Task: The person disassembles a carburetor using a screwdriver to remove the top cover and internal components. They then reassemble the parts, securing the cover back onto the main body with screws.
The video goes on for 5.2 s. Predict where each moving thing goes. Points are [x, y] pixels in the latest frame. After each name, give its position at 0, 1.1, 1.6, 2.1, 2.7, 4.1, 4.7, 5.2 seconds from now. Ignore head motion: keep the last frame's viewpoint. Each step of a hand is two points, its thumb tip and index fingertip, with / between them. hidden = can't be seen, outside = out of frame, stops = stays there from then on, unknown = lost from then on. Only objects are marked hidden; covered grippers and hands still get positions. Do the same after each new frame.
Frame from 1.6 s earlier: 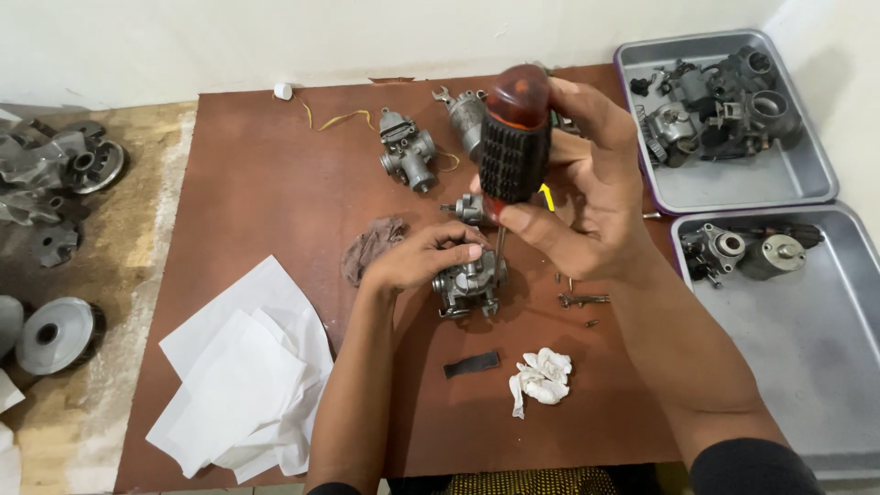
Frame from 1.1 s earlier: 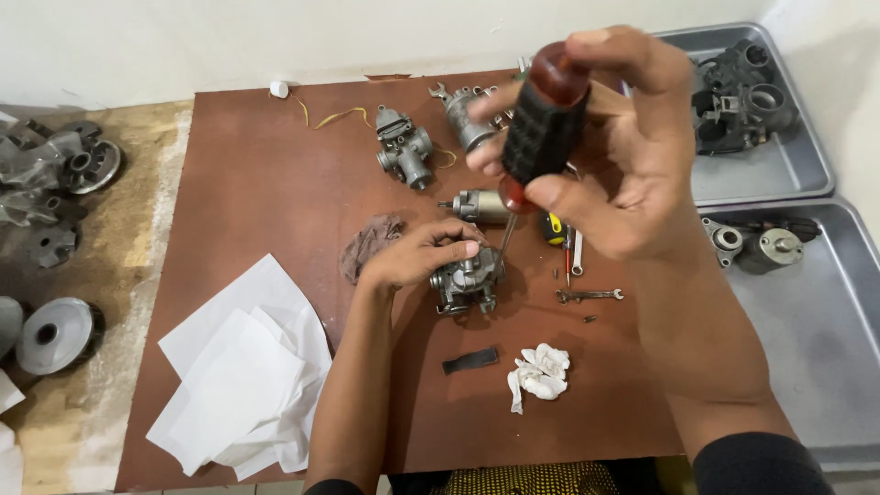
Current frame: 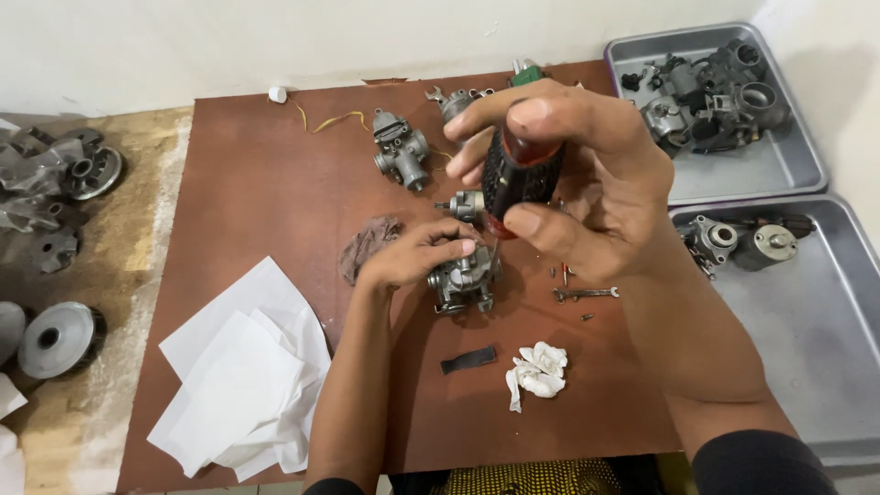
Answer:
red and black handled screwdriver: [518, 182] [531, 156] [523, 165] [521, 170] [520, 167] [527, 169] [529, 182] [569, 146]
left hand: [468, 248]/[480, 247] [480, 270]/[491, 249] [467, 230]/[486, 245] [467, 235]/[488, 243] [479, 296]/[495, 260] [481, 280]/[495, 251] stops
right hand: [512, 211]/[529, 120] [510, 181]/[556, 75] [541, 174]/[542, 79] [540, 175]/[541, 77] [537, 175]/[543, 69] [548, 163]/[542, 81] [535, 206]/[541, 116] [531, 139]/[551, 88]

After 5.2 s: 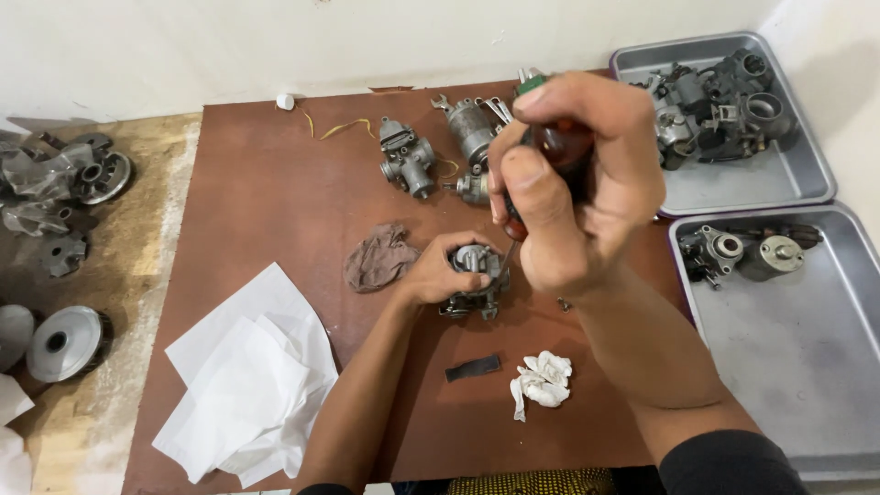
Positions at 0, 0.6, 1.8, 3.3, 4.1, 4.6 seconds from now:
red and black handled screwdriver: [557, 158] [512, 185] [605, 181] [565, 174] [580, 188] [580, 188]
grey metal carburetor with round cover: [473, 279] [476, 279] [477, 280] [478, 274] [479, 260] [492, 253]
left hand: [482, 283]/[494, 257] [478, 277]/[488, 253] [481, 269]/[492, 249] [488, 260]/[493, 237] [448, 218]/[472, 202] [470, 225]/[484, 214]
right hand: [521, 151]/[539, 103] [528, 168]/[483, 130] [696, 112]/[625, 94] [545, 181]/[563, 145] [485, 264]/[484, 220] [496, 230]/[497, 216]

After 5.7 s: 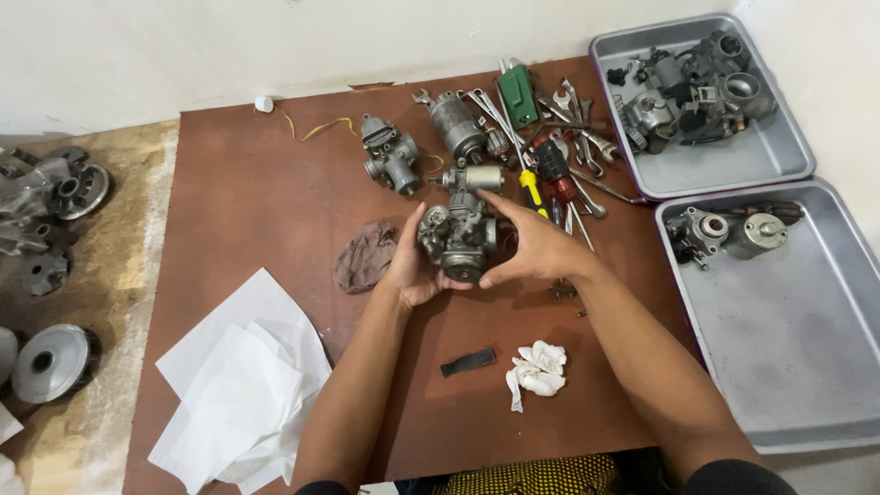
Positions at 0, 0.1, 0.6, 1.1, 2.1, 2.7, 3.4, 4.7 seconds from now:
grey metal carburetor with round cover: [459, 239] [454, 240] [437, 245] [429, 252] [466, 240] [477, 252] [470, 247] [460, 202]
left hand: [416, 194]/[472, 222] [411, 194]/[469, 224] [405, 199]/[459, 226] [398, 203]/[454, 226] [427, 206]/[468, 219] [436, 207]/[475, 221] [441, 198]/[464, 206] [294, 178]/[365, 165]
right hand: [480, 294]/[477, 195] [483, 293]/[478, 195] [487, 286]/[470, 202] [484, 288]/[463, 210] [465, 289]/[481, 197] [488, 299]/[474, 215] [485, 300]/[471, 208] [462, 237]/[459, 179]

